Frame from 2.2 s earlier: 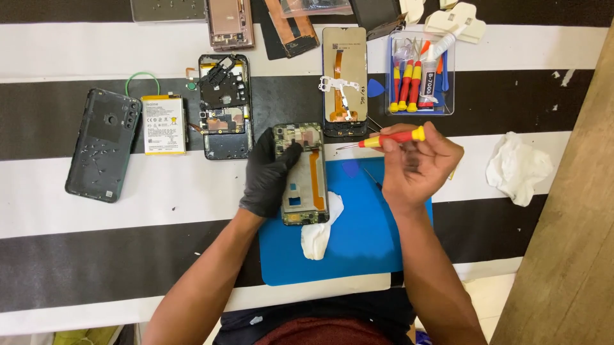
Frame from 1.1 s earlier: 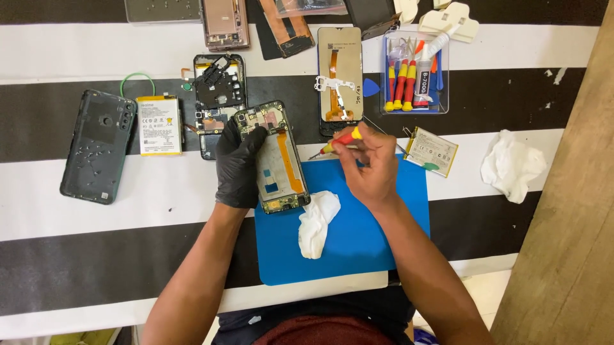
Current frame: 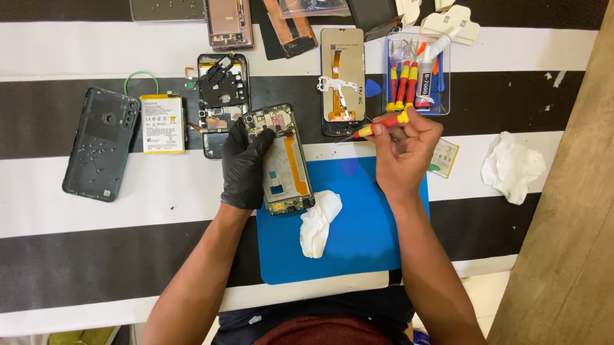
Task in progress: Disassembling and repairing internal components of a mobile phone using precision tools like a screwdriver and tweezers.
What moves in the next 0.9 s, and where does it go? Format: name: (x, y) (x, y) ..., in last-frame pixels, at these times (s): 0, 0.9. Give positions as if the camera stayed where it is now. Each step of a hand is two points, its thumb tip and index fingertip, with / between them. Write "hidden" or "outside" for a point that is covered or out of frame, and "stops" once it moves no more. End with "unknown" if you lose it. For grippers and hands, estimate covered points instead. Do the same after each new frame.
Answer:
red and yellow screwdriver: (378, 126) (362, 133)
left hand: (290, 131)/(269, 112) (296, 134)/(279, 119)
right hand: (380, 129)/(408, 114) (363, 136)/(392, 124)

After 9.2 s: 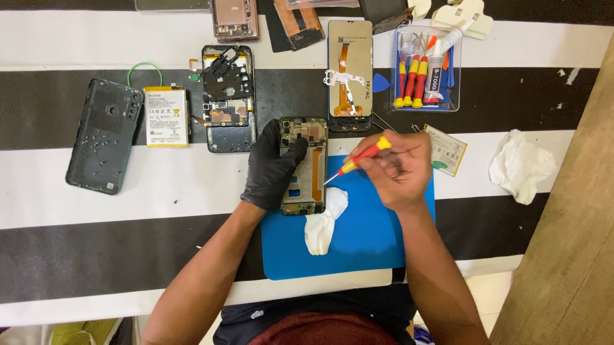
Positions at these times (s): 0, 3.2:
red and yellow screwdriver: (359, 159) (381, 137)
right hand: (365, 161)/(389, 132) (387, 137)/(421, 122)

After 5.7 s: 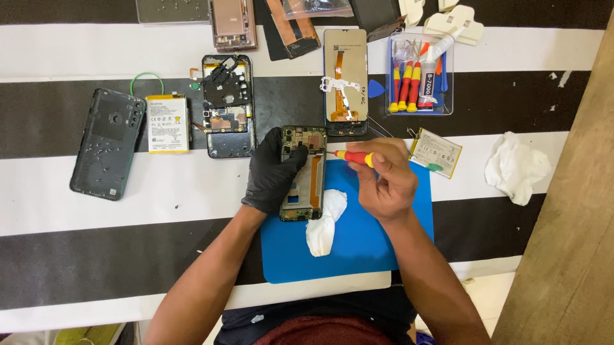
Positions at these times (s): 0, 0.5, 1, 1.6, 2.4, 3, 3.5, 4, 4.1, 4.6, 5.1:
red and yellow screwdriver: (352, 156) (355, 159) (362, 161) (366, 182) (361, 179) (363, 179) (364, 174) (360, 167) (363, 166) (360, 162) (356, 161)
right hand: (353, 160)/(367, 156) (355, 162)/(372, 158) (361, 168)/(393, 165) (360, 190)/(385, 201) (356, 186)/(384, 196) (357, 185)/(388, 189) (357, 179)/(390, 183) (360, 175)/(385, 172) (364, 171)/(388, 169) stops

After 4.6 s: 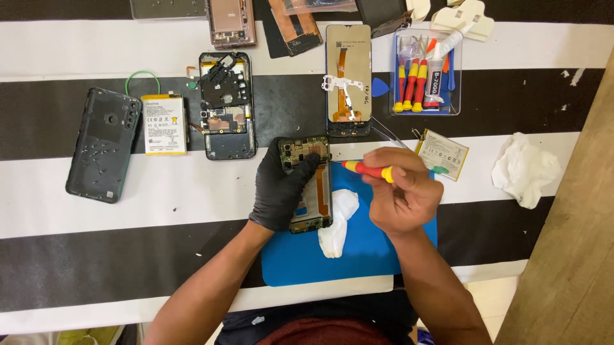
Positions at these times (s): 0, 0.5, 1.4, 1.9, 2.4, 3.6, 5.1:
red and yellow screwdriver: (364, 169) (360, 167) (378, 161) (355, 185) stops
metal tweezers: (393, 137) (393, 137) (393, 137) (393, 137) (393, 137) (371, 146) (366, 140)
left hand: (318, 154)/(288, 130) (320, 156)/(283, 129) (327, 156)/(291, 132) (325, 152)/(290, 126) (329, 153)/(295, 127) (327, 160)/(298, 135) (334, 166)/(312, 150)
right hand: (366, 175)/(391, 175) (369, 175)/(389, 175) (390, 162)/(422, 156) (365, 171)/(368, 144) (402, 156)/(410, 151) (366, 145)/(386, 136) (363, 137)/(373, 128)

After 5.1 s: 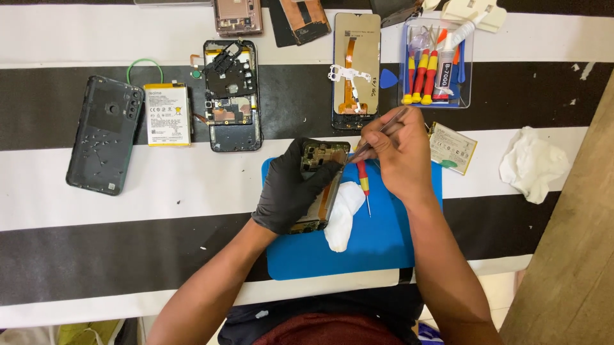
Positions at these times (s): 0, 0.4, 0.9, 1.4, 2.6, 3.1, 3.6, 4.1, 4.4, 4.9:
opened phone chassis with orange flex cable: (318, 186) (315, 185) (320, 184) (326, 176) (326, 177) (326, 179) (325, 181) (323, 182) (313, 167) (313, 164)
metal tweezers: (378, 132) (389, 157) (388, 163) (388, 162) (401, 153) (402, 149) (402, 144) (399, 140) (389, 158) (353, 174)
left hand: (344, 159)/(320, 142) (332, 148)/(320, 139) (334, 165)/(320, 131) (339, 158)/(322, 129) (341, 155)/(324, 133) (344, 154)/(331, 141) (345, 154)/(325, 139) (340, 159)/(323, 136) (326, 141)/(311, 124) (329, 141)/(313, 123)
right hand: (374, 129)/(383, 120) (382, 153)/(407, 150) (376, 159)/(402, 160) (380, 158)/(405, 161) (393, 148)/(416, 152) (403, 146)/(423, 146) (399, 139)/(420, 139) (402, 132)/(421, 127) (380, 156)/(388, 141) (375, 180)/(387, 172)

